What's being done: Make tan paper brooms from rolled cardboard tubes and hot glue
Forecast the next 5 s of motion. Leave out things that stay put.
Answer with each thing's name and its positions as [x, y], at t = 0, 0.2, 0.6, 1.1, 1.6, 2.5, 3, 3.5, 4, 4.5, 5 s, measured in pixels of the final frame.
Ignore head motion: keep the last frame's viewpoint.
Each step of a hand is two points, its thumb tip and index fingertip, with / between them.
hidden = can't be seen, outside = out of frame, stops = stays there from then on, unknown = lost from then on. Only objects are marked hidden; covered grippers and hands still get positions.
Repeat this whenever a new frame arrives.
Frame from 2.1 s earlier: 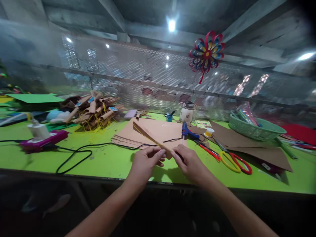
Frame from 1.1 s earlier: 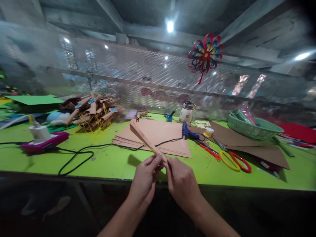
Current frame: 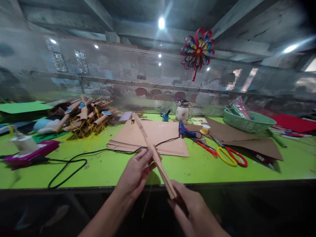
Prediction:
tan pleated paper bundle with yellow string: [154, 154] [150, 140] [154, 127] [153, 133] [155, 135] stops
blue hot glue gun: [183, 130] [183, 130] [181, 129] [188, 116] [178, 129] [177, 131] [176, 129] [177, 132] [177, 130] [176, 133] [177, 129]
left hand: [155, 152]/[156, 153] [152, 139]/[154, 140] [155, 124]/[157, 127] [153, 128]/[156, 130] [156, 131]/[157, 132] [156, 131]/[157, 134] stops
right hand: [175, 205]/[166, 189] [185, 186]/[177, 180] [186, 134]/[183, 127] [187, 121]/[184, 125] [181, 135]/[180, 141] [180, 136]/[184, 145] [179, 134]/[181, 143] [180, 138]/[182, 146] [180, 135]/[181, 144] [180, 140]/[181, 147] [180, 134]/[182, 142]

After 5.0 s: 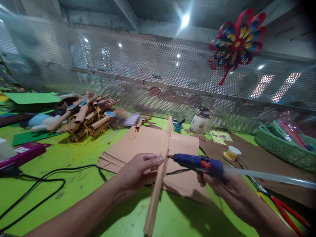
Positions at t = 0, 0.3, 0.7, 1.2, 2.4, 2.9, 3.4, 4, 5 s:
tan pleated paper bundle with yellow string: [161, 170] [160, 170] [159, 169] [158, 168] [158, 169] [161, 172] [162, 166] [163, 165] [167, 162]
blue hot glue gun: [200, 165] [199, 170] [199, 174] [197, 177] [198, 176] [200, 160] [187, 163] [189, 166] [196, 166]
left hand: [165, 160]/[165, 166] [164, 159]/[165, 164] [163, 157]/[165, 162] [162, 156]/[164, 162] [162, 157]/[164, 163] [165, 160]/[165, 165] [164, 161]/[165, 160] [166, 161]/[165, 159] [174, 169]/[174, 163]
right hand: [205, 176]/[205, 186] [203, 182]/[204, 193] [204, 187]/[205, 196] [204, 192]/[204, 201] [204, 188]/[205, 198] [202, 170]/[203, 178] [197, 170]/[188, 162] [198, 162]/[193, 158] [174, 192]/[177, 185]

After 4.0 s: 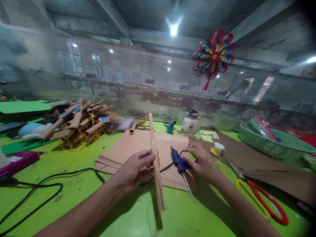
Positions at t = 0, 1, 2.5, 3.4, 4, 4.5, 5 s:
left hand: [158, 157]/[157, 156] [164, 162]/[164, 158] [160, 164]/[161, 149] [162, 166]/[162, 160] [162, 166]/[167, 156] [163, 165]/[168, 156] [160, 165]/[164, 157]
right hand: [186, 157]/[182, 154] [165, 182]/[168, 176] [166, 186]/[165, 176] [163, 188]/[163, 172] [169, 185]/[165, 170] [169, 182]/[163, 173] [172, 179]/[168, 172]

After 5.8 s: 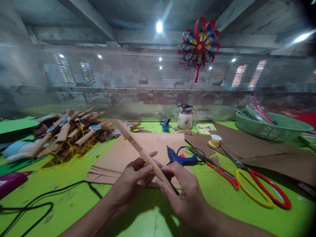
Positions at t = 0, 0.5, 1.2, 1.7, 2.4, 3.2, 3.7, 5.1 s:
tan pleated paper bundle with yellow string: [150, 162] [148, 160] [145, 158] [144, 157] [145, 159] stops
blue hot glue gun: [178, 158] [178, 158] [174, 159] [184, 152] [181, 162] [183, 164] [183, 167] [183, 168]
left hand: [153, 166]/[156, 155] [151, 164]/[154, 160] [146, 161]/[150, 157] [144, 157]/[148, 155] [145, 157]/[150, 156] stops
right hand: [163, 184]/[160, 175] [166, 175]/[166, 164] [183, 164]/[178, 159] [184, 166]/[179, 163] [182, 172]/[179, 166] [184, 175]/[176, 164] [188, 177]/[178, 167] [184, 177]/[177, 173]

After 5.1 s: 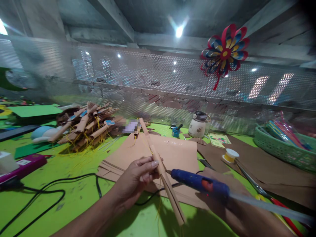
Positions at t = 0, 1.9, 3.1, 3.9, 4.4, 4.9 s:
tan pleated paper bundle with yellow string: [159, 165] [157, 165] [160, 169] [160, 174] [160, 172] [161, 167]
blue hot glue gun: [201, 184] [189, 158] [188, 156] [181, 144] [179, 148] [181, 150]
left hand: [159, 164]/[164, 164] [157, 163]/[161, 161] [160, 168]/[166, 168] [159, 168]/[165, 170] [161, 172]/[165, 168] [166, 173]/[169, 168]
right hand: [203, 194]/[194, 188] [196, 168]/[191, 163] [196, 165]/[192, 162] [185, 150]/[184, 147] [183, 163]/[180, 167] [171, 190]/[166, 185]

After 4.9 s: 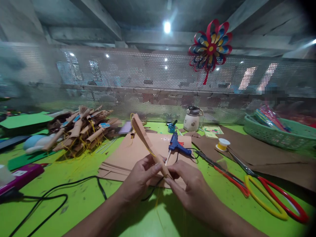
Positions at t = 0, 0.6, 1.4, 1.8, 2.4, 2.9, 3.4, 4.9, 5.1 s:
tan pleated paper bundle with yellow string: [158, 161] [159, 161] [159, 162] [163, 164] [158, 154] [158, 140] [149, 134] [144, 141] [145, 140]
left hand: [163, 165]/[166, 161] [165, 168]/[167, 161] [164, 164]/[165, 165] [164, 164]/[171, 165] [159, 153]/[165, 154] [164, 147]/[165, 145] [151, 140]/[156, 138] [146, 140]/[148, 141] [145, 140]/[148, 139]
right hand: [168, 180]/[163, 176] [167, 177]/[165, 170] [160, 176]/[160, 177] [164, 171]/[162, 177] [167, 169]/[161, 167] [155, 175]/[156, 190] [151, 175]/[152, 184] [152, 183]/[152, 192] [156, 178]/[152, 171]

